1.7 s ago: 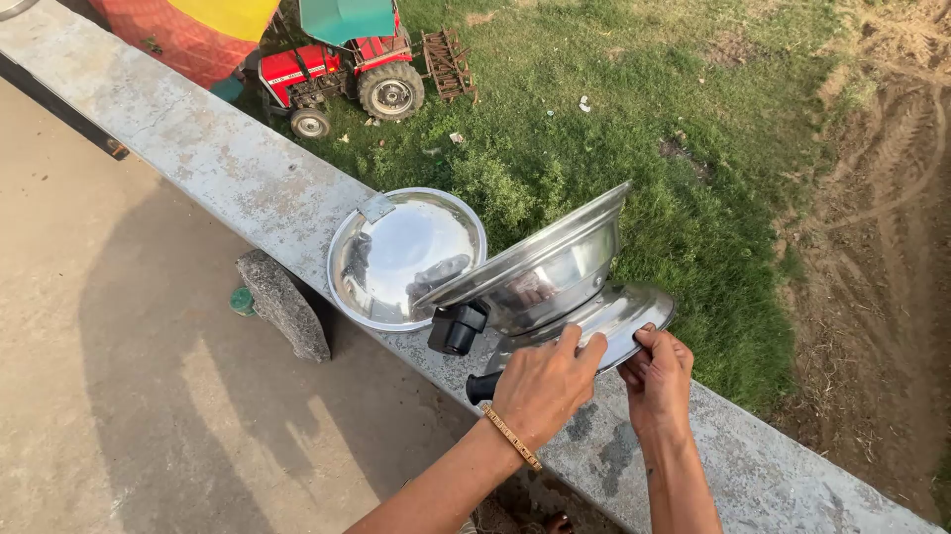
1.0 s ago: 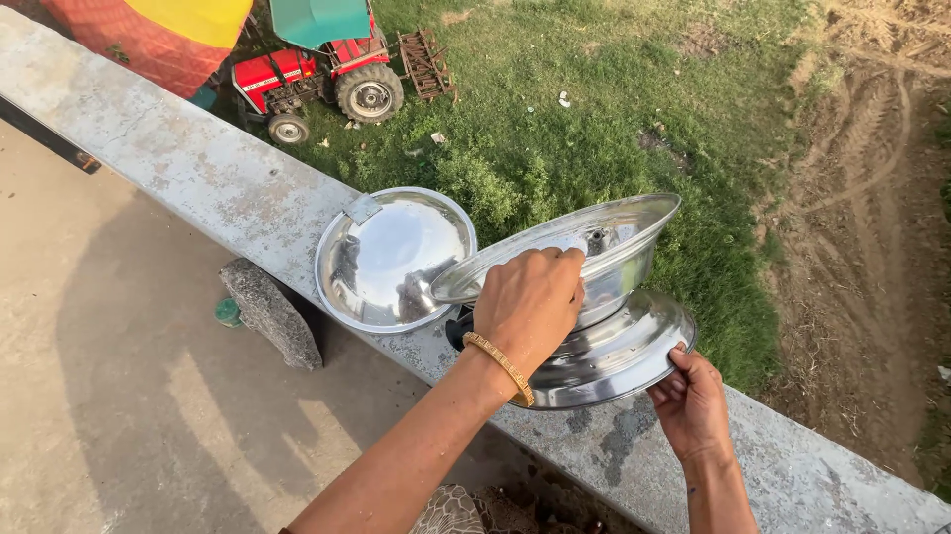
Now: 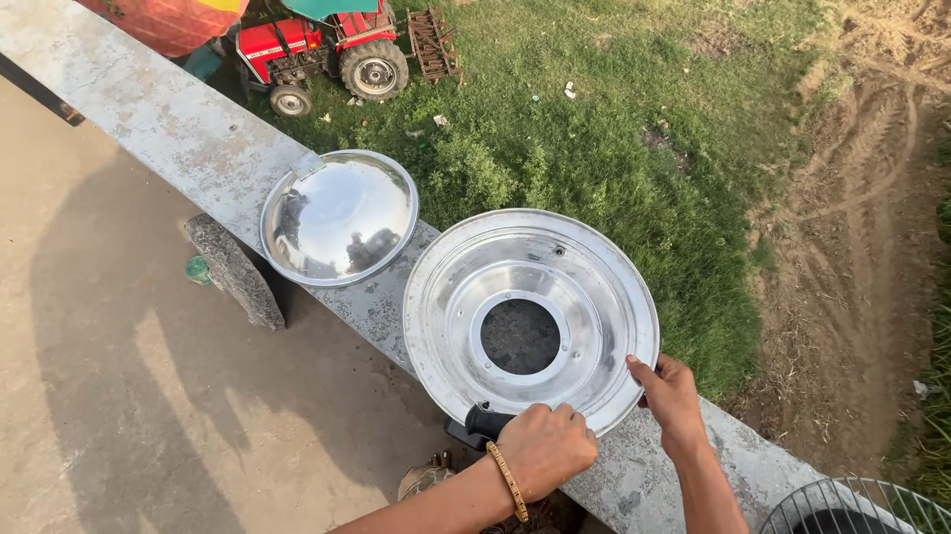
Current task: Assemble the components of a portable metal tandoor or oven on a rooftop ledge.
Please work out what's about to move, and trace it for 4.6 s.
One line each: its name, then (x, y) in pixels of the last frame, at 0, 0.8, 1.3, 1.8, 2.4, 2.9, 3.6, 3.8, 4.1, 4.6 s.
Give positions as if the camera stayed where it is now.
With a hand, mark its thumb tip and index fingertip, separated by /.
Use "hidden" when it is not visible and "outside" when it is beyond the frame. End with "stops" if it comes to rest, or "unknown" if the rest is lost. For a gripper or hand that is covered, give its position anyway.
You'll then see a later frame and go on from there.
black plastic handle: (495, 426) (513, 398) (600, 350) (602, 294) (639, 250) outside outside outside outside outside
left hand: (565, 449)/(561, 445) (563, 334)/(552, 339) (545, 305)/(550, 310) (555, 276)/(568, 289) (616, 288)/(619, 295) (745, 424)/(744, 425) (732, 509)/(731, 484) (722, 516)/(725, 492) (706, 507)/(715, 499) outside/(736, 518)
right hand: (630, 357)/(625, 368) (621, 325)/(603, 321) (564, 342)/(550, 358) (544, 325)/(553, 351) (624, 310)/(598, 332) (749, 452)/(712, 454) (745, 514)/outside (730, 518)/outside (711, 525)/outside outside

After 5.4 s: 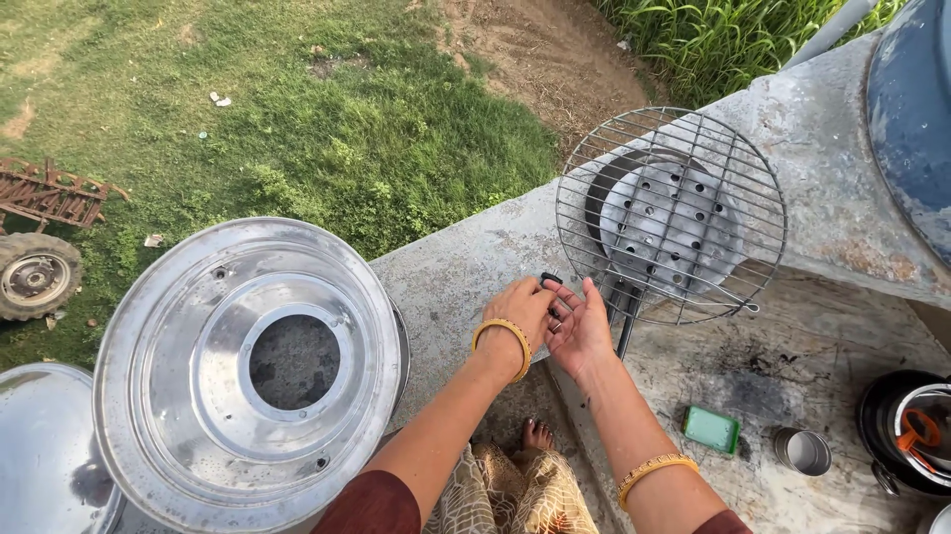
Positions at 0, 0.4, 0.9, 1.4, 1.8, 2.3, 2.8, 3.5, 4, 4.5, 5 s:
black plastic handle: (547, 285) (547, 285) (547, 285) (547, 285) (526, 300) (495, 299) stops
flat steel tongs: (684, 286) (684, 286) (684, 286) (684, 286) (684, 286) (684, 286) (684, 286) (684, 286) (684, 286) (684, 286) (662, 270)
small metal screws: (554, 325) (553, 328) hidden hidden hidden (512, 309) hidden hidden (477, 323) (477, 319) (477, 315)
left hand: (539, 318)/(544, 307) (534, 329)/(548, 303) (537, 305)/(532, 298) (530, 314)/(526, 305) (516, 309)/(508, 302) (510, 310)/(504, 308) (491, 319)/(487, 316) (470, 319)/(471, 316) (471, 322)/(472, 315) (480, 305)/(474, 301) (558, 279)/(531, 248)
right hand: (586, 280)/(546, 283) (590, 275)/(540, 287) (573, 282)/(545, 291) (534, 286)/(553, 296) (520, 274)/(538, 271) (522, 306)/(521, 297) (508, 319)/(512, 309) (490, 330)/(490, 325) (487, 329)/(481, 314) (603, 262)/(602, 246) (642, 275)/(655, 247)

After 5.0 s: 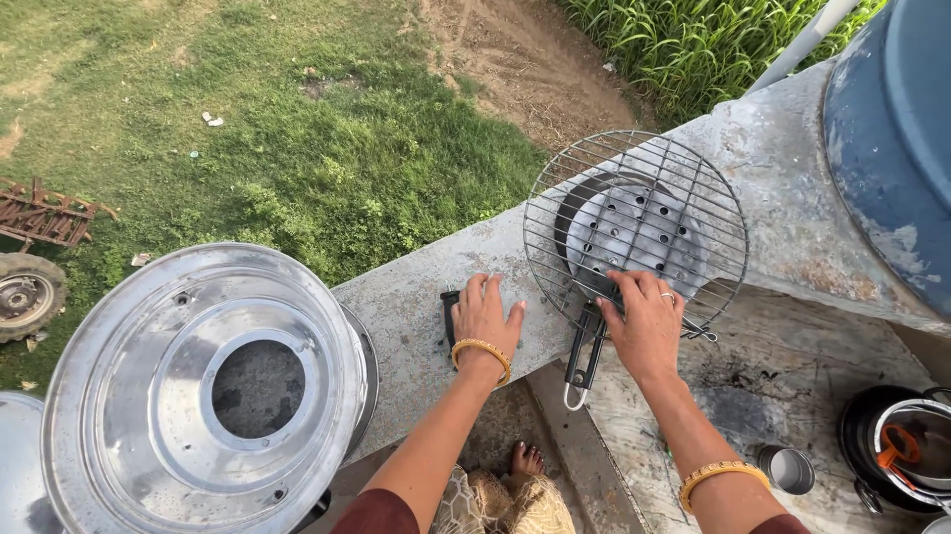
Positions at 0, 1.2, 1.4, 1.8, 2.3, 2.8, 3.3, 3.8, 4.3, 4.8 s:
round wire grill rack: (635, 236) (594, 234) (565, 228) (523, 216) (479, 171) (571, 130) (638, 157) (604, 181) (517, 204) (517, 208)
flat steel tongs: (624, 295) (678, 249) (656, 245) (586, 242) (549, 267) (565, 193) (648, 251) (650, 269) (646, 322) (671, 317)
left hand: (522, 306)/(496, 276) (503, 283)/(500, 274) (474, 286)/(471, 276) (438, 262)/(437, 251) (403, 241)/(401, 217) (494, 239)/(496, 199) (582, 247)/(600, 211) (524, 233)/(520, 226) (472, 273)/(456, 254) (473, 282)/(454, 254)
right hand: (601, 302)/(612, 275) (657, 240)/(663, 222) (650, 230)/(656, 214) (551, 236)/(586, 226) (519, 172)/(515, 199) (531, 153)/(537, 178) (648, 189)/(645, 170) (650, 224)/(633, 191) (599, 284)/(596, 285) (672, 275)/(680, 289)

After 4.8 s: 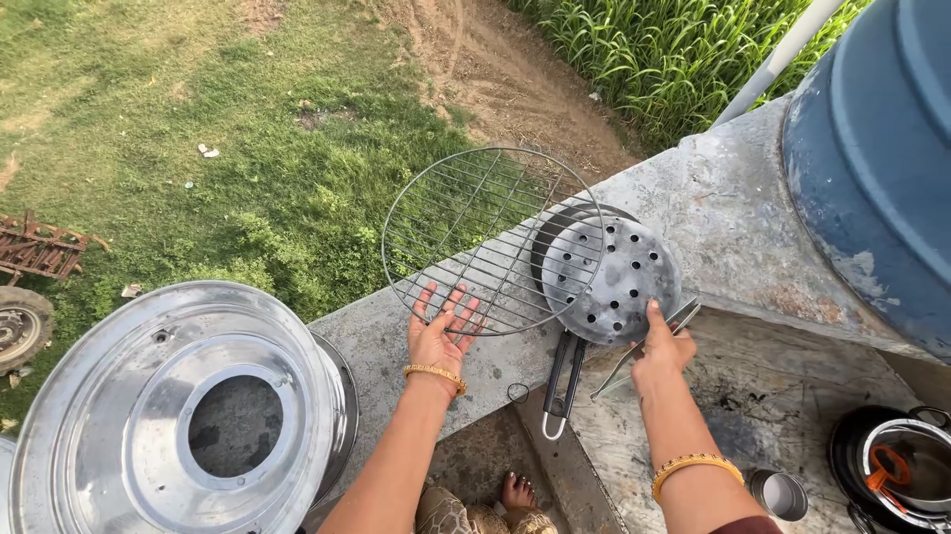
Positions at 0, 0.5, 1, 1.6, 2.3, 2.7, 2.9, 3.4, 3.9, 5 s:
round wire grill rack: (493, 240) (550, 225) (636, 232) (651, 240) (650, 235) (658, 244) stops
perforated metal disc: (611, 277) (803, 212) (687, 217) (665, 227) (686, 224) stops
flat steel tongs: (651, 344) (812, 298) (721, 286) (678, 302) (665, 260) (603, 214) (562, 226) (501, 280) (500, 328) (476, 357)
left hand: (451, 315)/(433, 286) (501, 288)/(488, 257) (603, 267)/(588, 243) (602, 283)/(585, 280) (589, 280)/(582, 290) (568, 238)/(569, 255) (528, 263)/(513, 251) (485, 305)/(475, 311) (475, 363)/(482, 361) (479, 395)/(479, 385)
right hand: (650, 302)/(660, 316) (812, 253)/(833, 255) (731, 239)/(747, 249) (674, 270)/(691, 277) (660, 212)/(681, 213) (640, 177)/(609, 188) (579, 216)/(567, 224) (514, 310)/(515, 314) (508, 397)/(505, 387) (496, 400)/(502, 394)

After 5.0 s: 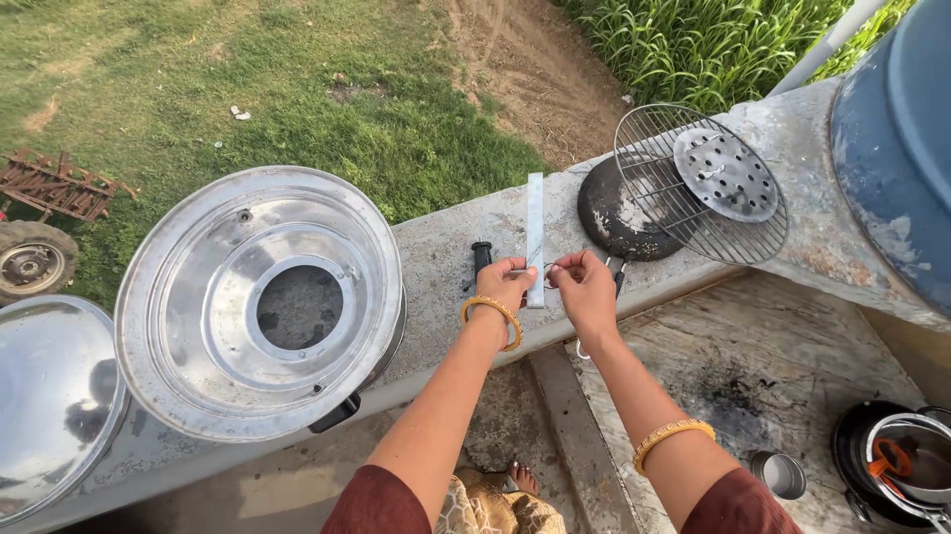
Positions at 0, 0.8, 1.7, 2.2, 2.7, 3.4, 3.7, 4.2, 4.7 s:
flat steel tongs: (535, 240) (528, 225) (512, 221) (514, 216) (518, 149) (514, 166) (512, 164) (507, 176) (516, 169)
black rubber band: (551, 276) (550, 244) hidden hidden hidden hidden (538, 176) (571, 94) (526, 114)
left hand: (536, 272)/(534, 268) (529, 264)/(507, 242) (510, 241)/(523, 236) (503, 189)/(528, 206) (530, 144)/(503, 122) (518, 138)/(525, 140) (515, 130)/(523, 132) (516, 139)/(530, 142) (526, 147)/(533, 146)
right hand: (552, 272)/(557, 269) (561, 214)/(545, 233) (523, 191)/(523, 200) (528, 197)/(529, 194) (519, 160)/(523, 157) (518, 156)/(515, 158) (521, 161)/(522, 159) (576, 70)/(575, 38) (513, 103)/(526, 35)

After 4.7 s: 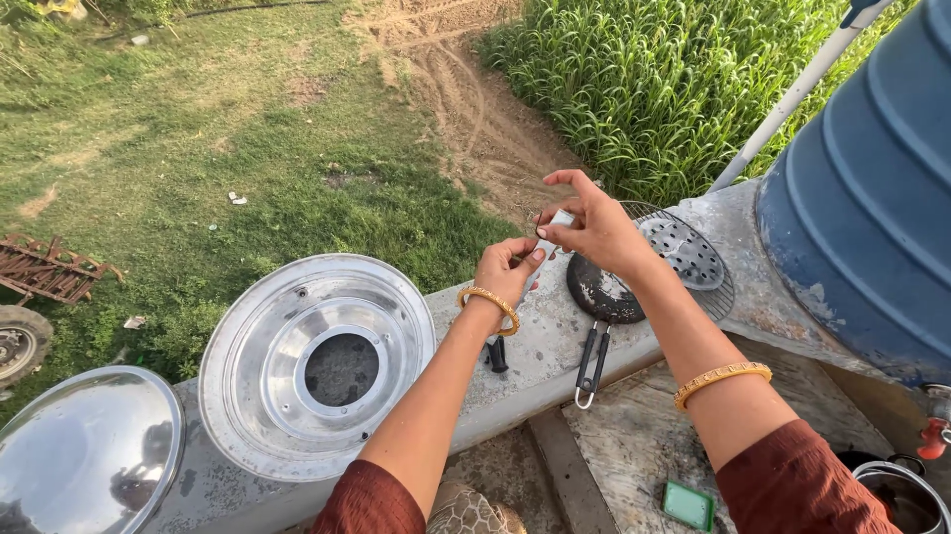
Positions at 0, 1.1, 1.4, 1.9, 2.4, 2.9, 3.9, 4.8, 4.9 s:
flat steel tongs: (535, 267) (528, 268) (529, 267) (530, 271) (530, 270) (533, 264) (544, 261) (531, 292) (540, 293)
black rubber band: (541, 227) (543, 228) (537, 221) (555, 222) (555, 217) (544, 230) (559, 234) (559, 239) (567, 237)
left hand: (543, 251)/(547, 250) (528, 230)/(536, 225) (529, 226)/(536, 225) (531, 233)/(537, 229) (535, 241)/(540, 233) (536, 254)/(543, 247) (550, 248)/(557, 236) (541, 236)/(543, 255) (547, 238)/(552, 259)
right hand: (541, 227)/(548, 183) (545, 245)/(554, 244) (550, 225)/(557, 233) (592, 216)/(588, 230) (566, 224)/(567, 199) (558, 221)/(557, 209) (571, 225)/(565, 221) (599, 231)/(594, 236) (607, 222)/(601, 230)

